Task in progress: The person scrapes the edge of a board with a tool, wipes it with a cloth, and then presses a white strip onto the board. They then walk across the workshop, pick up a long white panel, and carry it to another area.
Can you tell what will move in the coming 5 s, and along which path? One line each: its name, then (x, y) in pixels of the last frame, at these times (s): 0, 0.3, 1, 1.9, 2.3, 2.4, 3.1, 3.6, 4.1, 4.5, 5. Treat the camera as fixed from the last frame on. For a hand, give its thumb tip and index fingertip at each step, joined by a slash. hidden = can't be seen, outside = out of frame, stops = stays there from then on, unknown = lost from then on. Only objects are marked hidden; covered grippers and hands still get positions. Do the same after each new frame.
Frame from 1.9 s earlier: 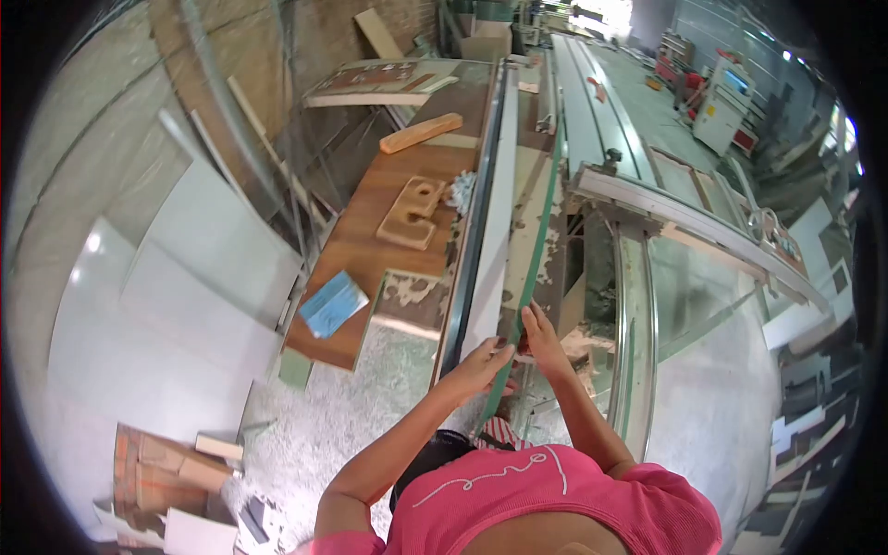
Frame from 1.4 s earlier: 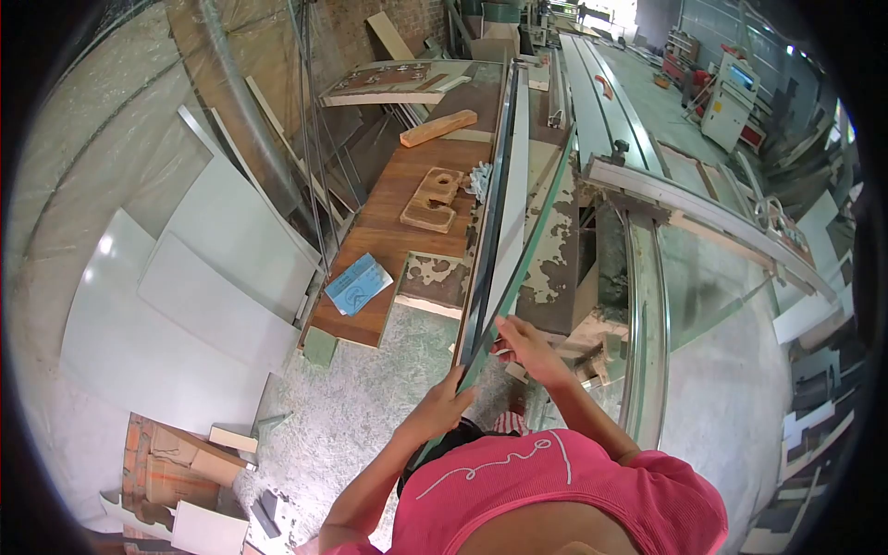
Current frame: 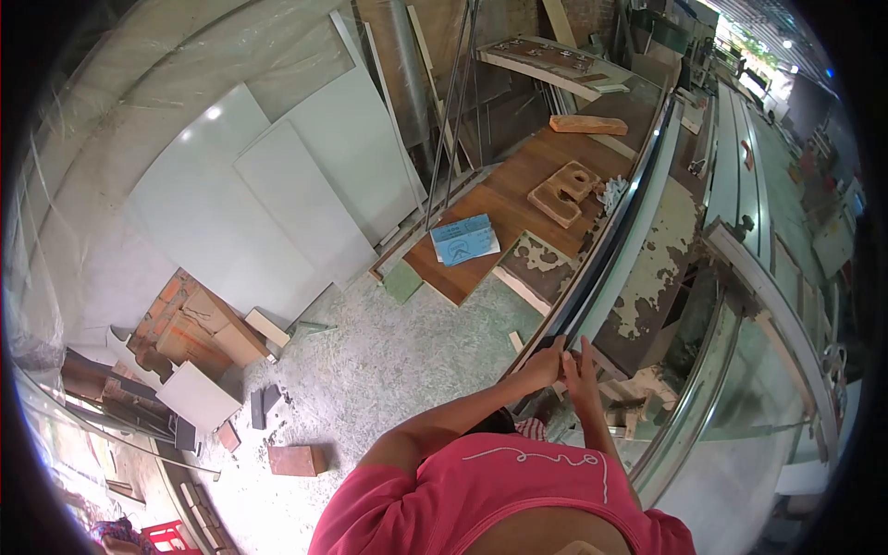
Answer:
long green-edged board strip: (633, 239) (634, 233) (626, 246) (630, 239) (629, 240) (630, 238) (637, 231) (625, 259) stops
crumpled gray-blue cloth: (612, 193) (612, 193) (612, 193) (612, 193) (612, 193) (612, 193) (612, 193) (614, 190) (611, 197) (606, 248) (522, 318)
left hand: (568, 361)/(562, 335) (574, 364)/(571, 342) (561, 355)/(559, 344) (550, 353)/(547, 338) (559, 343)/(555, 328) (562, 342)/(558, 327) (574, 331)/(567, 316) (584, 334)/(574, 319) (570, 334)/(559, 316) (563, 320)/(550, 301) (510, 327)/(525, 325)
right hand: (568, 355)/(584, 339) (572, 365)/(582, 354) (557, 373)/(565, 362) (569, 346)/(588, 324) (564, 343)/(585, 319) (567, 340)/(586, 316) (577, 331)/(588, 310) (611, 205)/(619, 192) (622, 190)/(623, 182) (638, 203)/(623, 201) (524, 329)/(514, 315)

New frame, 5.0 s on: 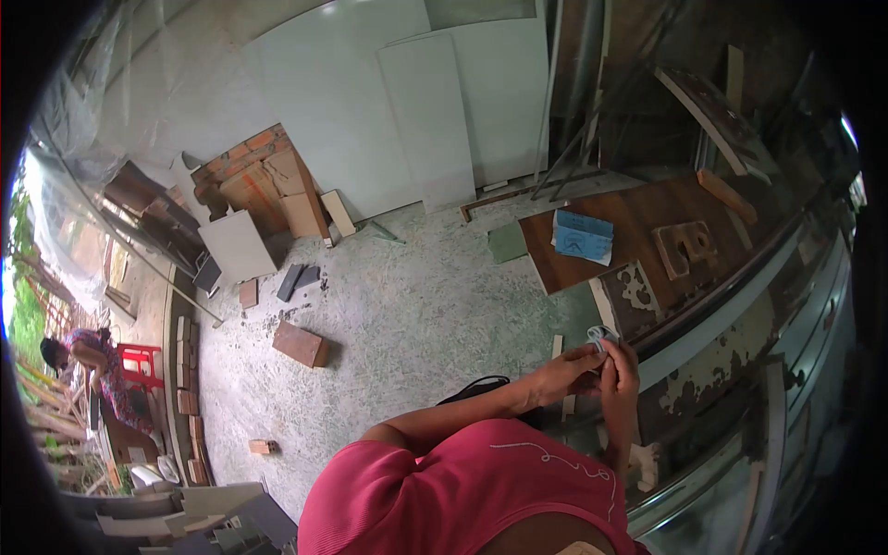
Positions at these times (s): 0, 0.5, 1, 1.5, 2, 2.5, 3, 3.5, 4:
crumpled gray-blue cloth: (599, 341) (568, 487) hidden hidden hidden hidden hidden hidden hidden
left hand: (602, 352)/(611, 356) (567, 366)/(566, 377) (536, 471)/(537, 471) (534, 500)/(534, 499) (544, 513)/(543, 509) (544, 508)/(546, 506) (544, 506)/(546, 503) (540, 493)/(543, 487) (525, 476)/(531, 470)
right hand: (611, 360)/(609, 342) (583, 465)/(581, 460) (524, 544)/(523, 540) outside outside outside outside outside/(545, 549) (547, 549)/(551, 540)

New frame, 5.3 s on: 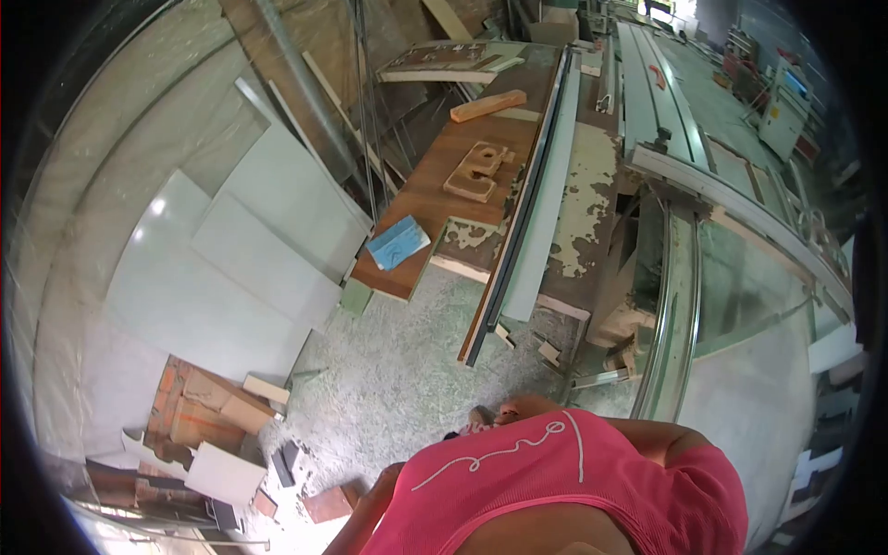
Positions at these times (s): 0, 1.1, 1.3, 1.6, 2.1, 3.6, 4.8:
crumpled gray-blue cloth: hidden (502, 368) (484, 366) (475, 338) (487, 225) (486, 236) (486, 236)
left hand: (421, 479)/(421, 470) (459, 355)/(473, 355) (460, 342)/(480, 352) (434, 338)/(448, 335) (378, 363)/(386, 361) (252, 262)/(256, 265) (292, 115)/(291, 121)
right hand: (496, 424)/(512, 424) (481, 336)/(481, 327) (478, 343)/(485, 317) (470, 354)/(464, 325) (484, 230)/(483, 215) (276, 219)/(276, 218) (330, 145)/(333, 146)

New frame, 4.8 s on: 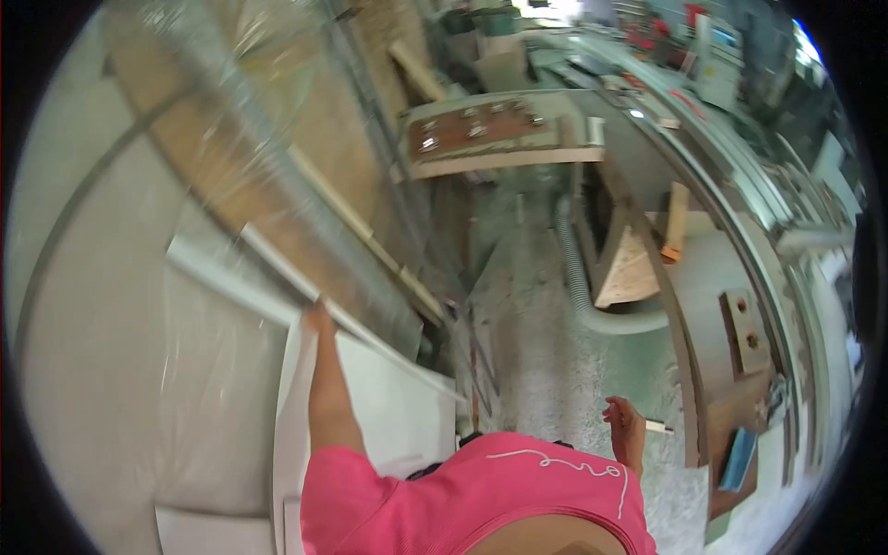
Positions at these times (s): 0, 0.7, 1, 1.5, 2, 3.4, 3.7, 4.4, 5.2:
long narrow white strip: (347, 322) (364, 321) (361, 308) (387, 388) (655, 554) hidden hidden hidden hidden
left hand: (320, 294)/(318, 305) (330, 291)/(326, 295) (331, 282)/(333, 286) (348, 354)/(355, 328) outside/(675, 532) unknown
right hand: (617, 404)/(614, 400) (601, 415)/(601, 409) (595, 419)/(594, 412) (617, 452)/(616, 444) (677, 524)/(678, 516) outside outside unknown

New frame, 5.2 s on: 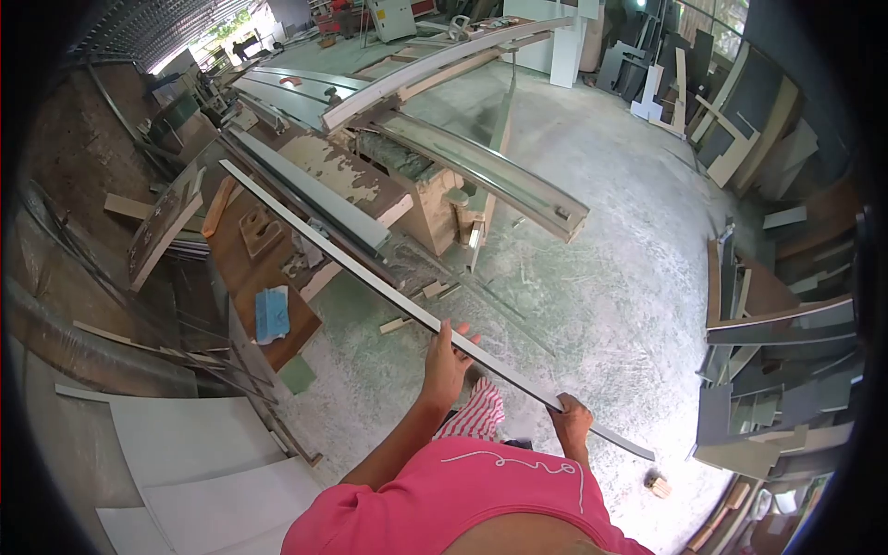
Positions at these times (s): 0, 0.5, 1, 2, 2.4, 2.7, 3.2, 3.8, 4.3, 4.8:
long narrow white strip: (441, 329) (451, 230) (435, 198) (442, 179) (438, 171) (432, 165) (405, 151) (356, 141) (342, 130) (341, 125)
left hand: (443, 323)/(450, 320) (465, 229)/(464, 229) (454, 202)/(453, 205) (467, 197)/(469, 199) (440, 183)/(443, 185) (437, 178)/(439, 179) (419, 169)/(416, 172) (436, 198)/(420, 197) (425, 182)/(406, 180) (407, 178)/(392, 175)
right hand: (551, 404)/(560, 403) (549, 302)/(555, 290) (527, 255)/(529, 247) (552, 231)/(545, 232) (556, 227)/(545, 227) (553, 216)/(547, 223) (506, 201)/(497, 190) (416, 176)/(412, 170) (407, 165)/(405, 160) (420, 172)/(414, 166)

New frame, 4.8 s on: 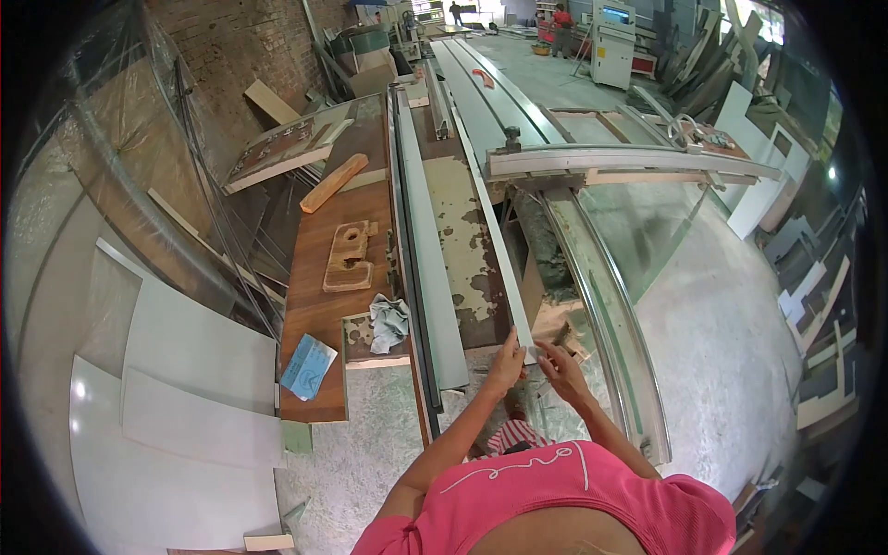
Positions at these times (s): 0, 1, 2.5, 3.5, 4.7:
long narrow white strip: (491, 222) (490, 215) (489, 196) (479, 177) (475, 155)
left hand: (524, 349)/(513, 327) (521, 358)/(510, 332) (507, 332)/(505, 304) (489, 295)/(495, 275) (484, 268)/(491, 248)
right hand: (542, 359)/(541, 342) (530, 356)/(527, 346) (520, 326)/(518, 317) (502, 293)/(505, 285) (497, 266)/(498, 260)

